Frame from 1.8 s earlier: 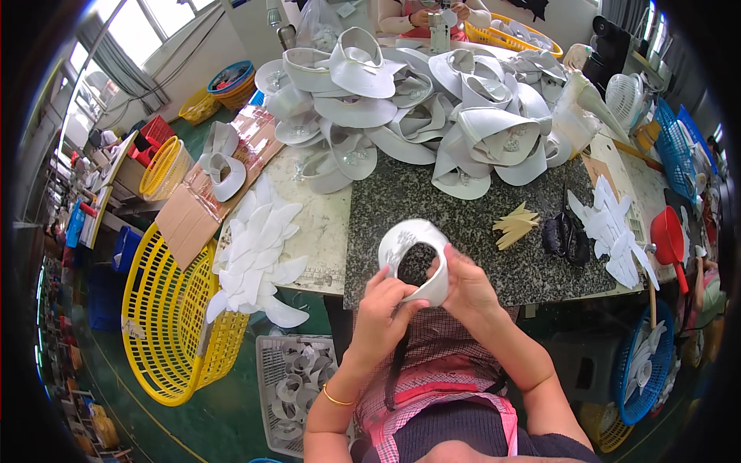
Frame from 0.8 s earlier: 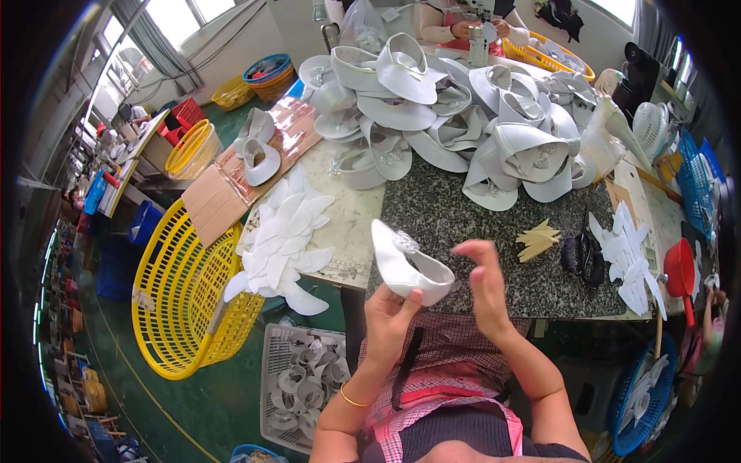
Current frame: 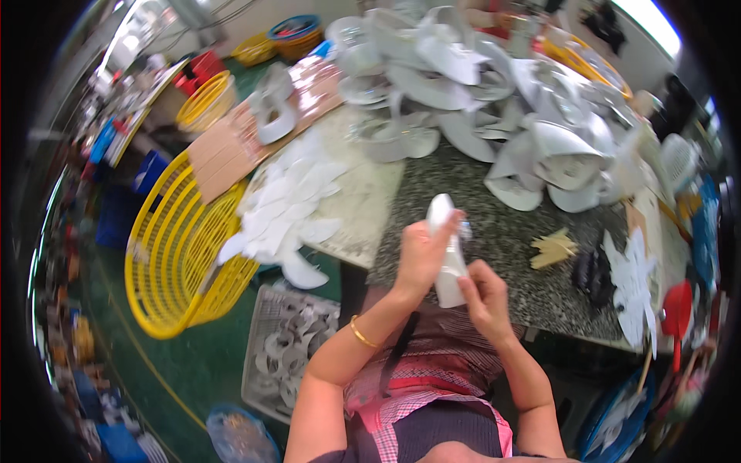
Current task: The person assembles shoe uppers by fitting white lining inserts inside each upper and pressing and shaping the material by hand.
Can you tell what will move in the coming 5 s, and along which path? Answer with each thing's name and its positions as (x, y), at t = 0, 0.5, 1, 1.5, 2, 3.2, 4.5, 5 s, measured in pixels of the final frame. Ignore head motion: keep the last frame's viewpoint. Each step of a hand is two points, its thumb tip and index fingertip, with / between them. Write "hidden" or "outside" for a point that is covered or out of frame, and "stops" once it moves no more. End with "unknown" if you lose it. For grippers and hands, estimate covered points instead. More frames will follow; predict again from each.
white shoe upper with sparkly ornament: (447, 250) (350, 301) hidden hidden hidden hidden hidden hidden
white shoe upper: (567, 155) (567, 155) (567, 155) (557, 155) (550, 141) (636, 267) (455, 245) (455, 245)
left hand: (458, 215)/(459, 236) (338, 298)/(352, 310) (292, 338)/(274, 327) (423, 257)/(415, 210) (326, 246)/(318, 221) (533, 168)/(571, 122) (286, 225)/(283, 221) (317, 183)/(321, 161)
right hand: (460, 280)/(465, 289) (370, 356)/(399, 353) (422, 321)/(413, 310) (581, 168)/(581, 139) (586, 133)/(583, 128) (668, 237)/(668, 218) (380, 234)/(370, 229) (344, 173)/(351, 150)

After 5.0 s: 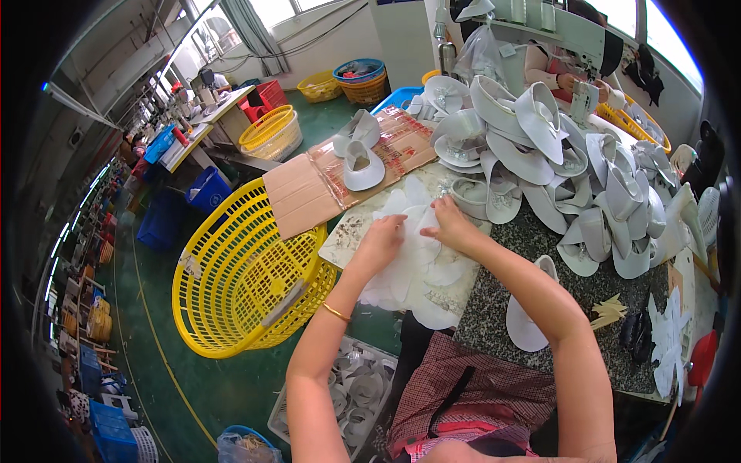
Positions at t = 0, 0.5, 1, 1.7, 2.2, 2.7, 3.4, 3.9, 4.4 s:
white crescent lining insert: hidden hidden hidden (436, 238) (422, 229) (412, 237) (411, 237) (375, 255) (531, 313)
left hand: (399, 239)/(404, 218) (400, 243)/(406, 211) (398, 247)/(398, 213) (395, 250)/(402, 213) (419, 217)/(419, 210) (402, 233)/(409, 229) (403, 229)/(402, 227) (368, 262)/(353, 270) (506, 336)/(500, 287)
right hand: (424, 231)/(432, 210) (426, 210)/(426, 203) (415, 208)/(420, 201) (451, 226)/(452, 223) (430, 225)/(428, 214) (421, 223)/(417, 222) (416, 225)/(415, 222) (418, 202)/(419, 196) (549, 311)/(548, 308)

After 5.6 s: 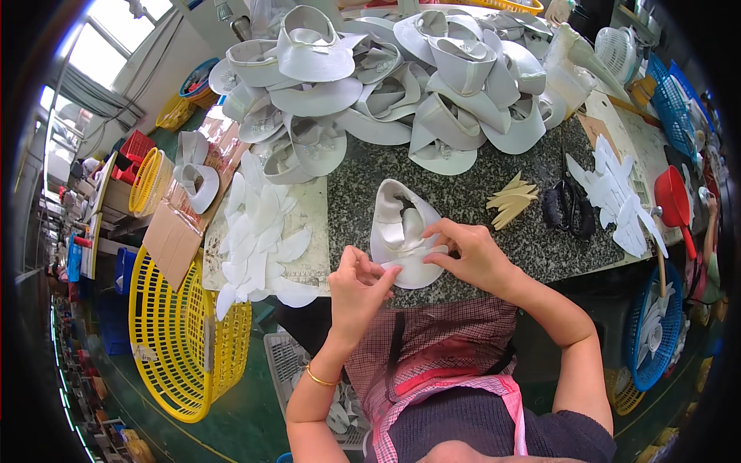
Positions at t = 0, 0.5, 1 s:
white shoe upper: (405, 229) (404, 231) (428, 258)
white crescent lining insert: (413, 266) (405, 270) (452, 264)
left hand: (395, 269)/(365, 269) (379, 295)/(391, 283) (378, 267)/(398, 246)
right hand: (427, 262)/(429, 238) (418, 306)/(409, 275) (477, 276)/(462, 272)

